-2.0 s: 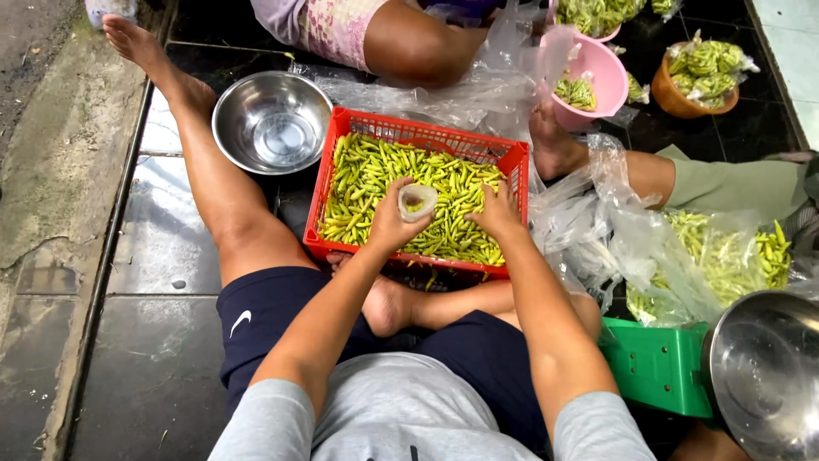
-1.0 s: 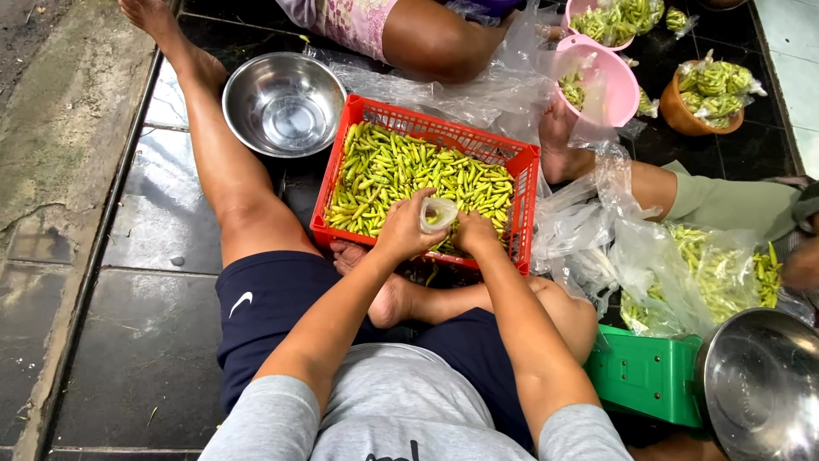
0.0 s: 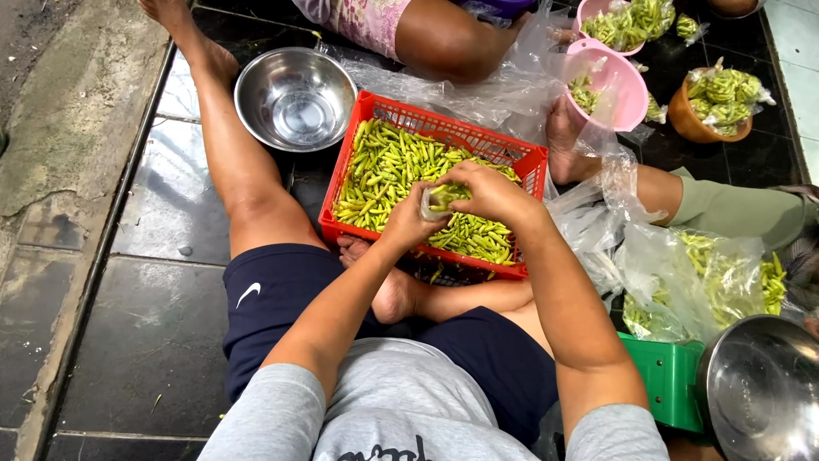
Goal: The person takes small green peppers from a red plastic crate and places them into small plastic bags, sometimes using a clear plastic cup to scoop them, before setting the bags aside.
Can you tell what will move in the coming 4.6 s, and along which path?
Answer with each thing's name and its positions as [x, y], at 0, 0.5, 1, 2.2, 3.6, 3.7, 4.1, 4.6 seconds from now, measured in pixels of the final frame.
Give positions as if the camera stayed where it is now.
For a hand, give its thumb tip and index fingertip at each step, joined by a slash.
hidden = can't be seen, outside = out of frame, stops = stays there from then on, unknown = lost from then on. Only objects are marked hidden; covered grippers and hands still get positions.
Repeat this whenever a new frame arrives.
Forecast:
left hand: [450, 222]/[435, 186] [451, 216]/[431, 182] [446, 218]/[430, 180] [434, 202]/[428, 190] [423, 194]/[415, 190] [422, 192]/[416, 191] stops
right hand: [451, 207]/[437, 184] [447, 206]/[436, 183] [438, 196]/[429, 189] [453, 191]/[451, 187] [441, 200]/[449, 187] [438, 194]/[445, 186] [417, 233]/[429, 214] [450, 200]/[446, 188]

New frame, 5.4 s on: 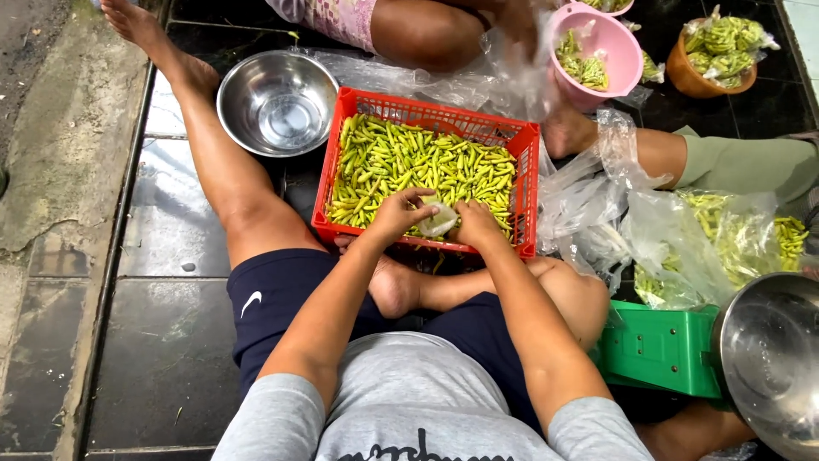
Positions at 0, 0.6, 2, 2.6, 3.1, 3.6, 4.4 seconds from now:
small clear plastic bag of green peppers: [438, 220] [428, 200] [424, 198] [433, 196] [430, 205] [429, 201] [425, 198]
left hand: [436, 208]/[433, 192] [418, 188]/[415, 186] [416, 182]/[415, 181] [419, 182]/[418, 181] [422, 185]/[420, 183] [418, 185]/[416, 184] [415, 182]/[413, 181]
right hand: [443, 236]/[456, 211] [465, 206]/[461, 193] [434, 199]/[434, 182] [447, 212]/[456, 193] [427, 231]/[444, 212] [455, 213]/[450, 200] [438, 200]/[419, 182]

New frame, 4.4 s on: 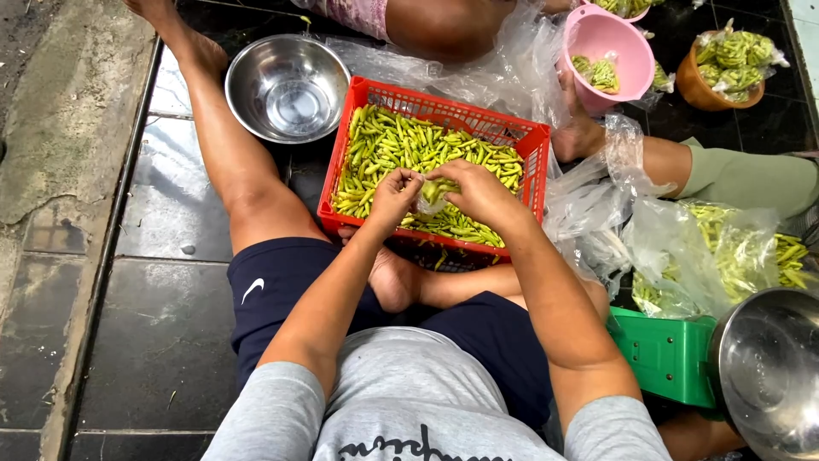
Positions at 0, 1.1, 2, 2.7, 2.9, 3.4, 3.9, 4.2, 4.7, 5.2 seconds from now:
small clear plastic bag of green peppers: [433, 196] [428, 192] [438, 187] [446, 202] [440, 201] [439, 200] [437, 198] [451, 195] [455, 274] [468, 306]
left hand: [422, 178]/[420, 178] [417, 172]/[416, 169] [423, 181]/[424, 163] [434, 188]/[432, 172] [428, 185]/[426, 170] [427, 184]/[425, 169] [422, 182]/[421, 167] [411, 163]/[415, 159] [450, 269]/[445, 257] [257, 120]/[278, 118]
right hand: [446, 198]/[428, 179] [449, 193]/[440, 191] [456, 193]/[459, 186] [432, 227]/[445, 214] [444, 230]/[454, 220] [458, 198]/[449, 182] [442, 214]/[440, 192] [466, 189]/[477, 187] [517, 241]/[522, 242] [519, 303]/[522, 291]

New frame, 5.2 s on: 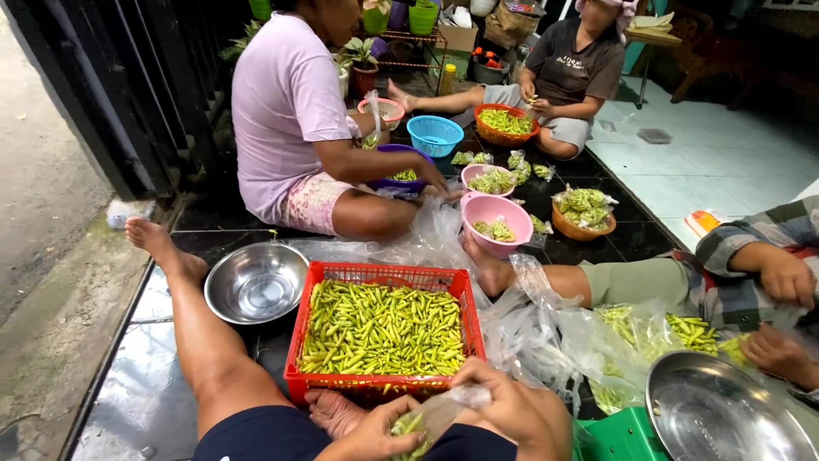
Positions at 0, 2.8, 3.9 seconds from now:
small clear plastic bag of green peppers: [422, 423] [403, 410] [399, 397]
left hand: [231, 297]/[247, 297] [332, 402]/[335, 395] [393, 381]/[381, 345]
right hand: [457, 400]/[457, 389] [390, 407]/[387, 407] [412, 394]/[398, 384]

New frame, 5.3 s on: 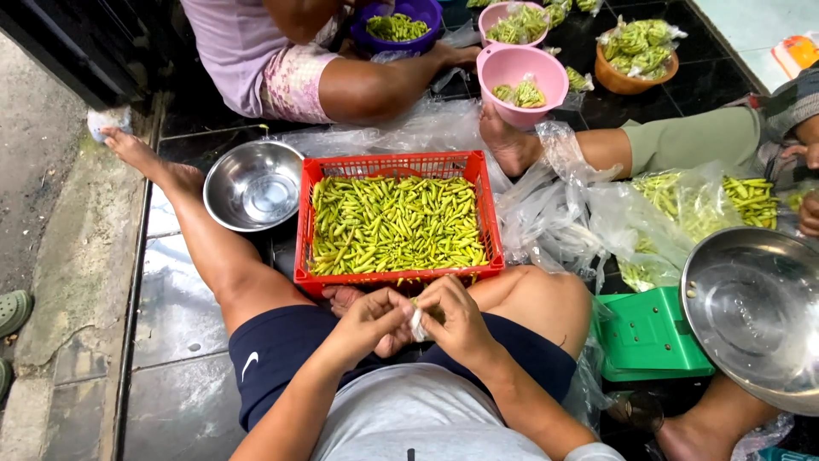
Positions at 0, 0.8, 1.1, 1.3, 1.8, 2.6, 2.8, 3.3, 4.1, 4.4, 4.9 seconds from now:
small clear plastic bag of green peppers: [417, 323] [434, 341] [438, 326] [478, 262] [521, 98] stops
empty small clear plastic bag: hidden hidden hidden hidden hidden [458, 245] [452, 248] [452, 270] [430, 230] [426, 238] [428, 263]
left hand: [411, 310]/[414, 310] [426, 339]/[418, 344] [408, 313]/[404, 306] [384, 305]/[386, 296] [390, 314]/[392, 304] [439, 285]/[406, 238] [415, 272]/[408, 260] [429, 303]/[422, 265] [437, 297]/[427, 286] [408, 276]/[408, 283] [413, 283]/[414, 282]
right hand: [416, 312]/[419, 307] [420, 355]/[410, 328] [436, 319]/[432, 304] [477, 236]/[468, 243] [507, 244]/[524, 224] [472, 260]/[489, 214] [453, 274]/[492, 208] [479, 269]/[501, 206] [441, 247]/[436, 243] [456, 247]/[470, 224] [420, 277]/[422, 278]

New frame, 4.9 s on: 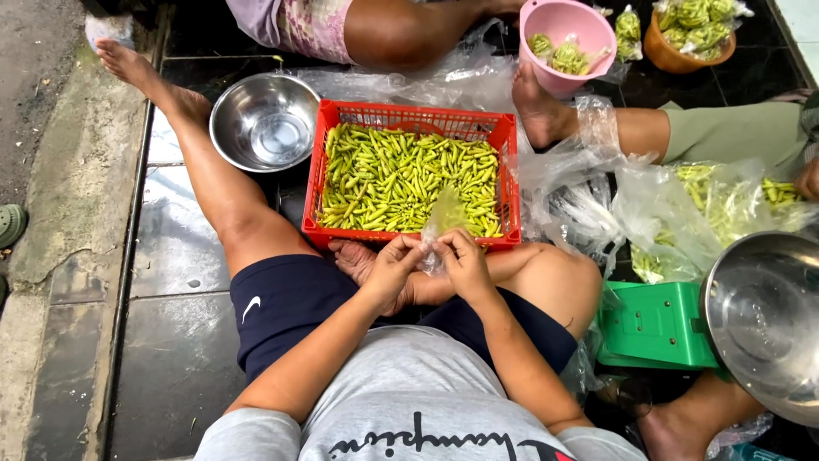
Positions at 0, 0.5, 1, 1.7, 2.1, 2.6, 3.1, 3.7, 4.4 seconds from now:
empty small clear plastic bag: [443, 228] [426, 234] [423, 227] [443, 225] [438, 243] [428, 255] [433, 261] [427, 249] [352, 181]
left hand: [424, 246]/[425, 245] [425, 242]/[420, 249] [438, 255]/[428, 243] [427, 251]/[425, 251] [425, 250]/[424, 249] [418, 252]/[416, 241] [424, 266]/[428, 244] [424, 273]/[422, 227] [375, 184]/[354, 173]
right hand: [433, 241]/[435, 242] [436, 239]/[438, 240] [442, 240]/[442, 234] [445, 248]/[445, 236] [439, 245]/[439, 247] [423, 262]/[431, 255] [433, 263]/[439, 233] [431, 259]/[430, 243] [373, 210]/[378, 181]

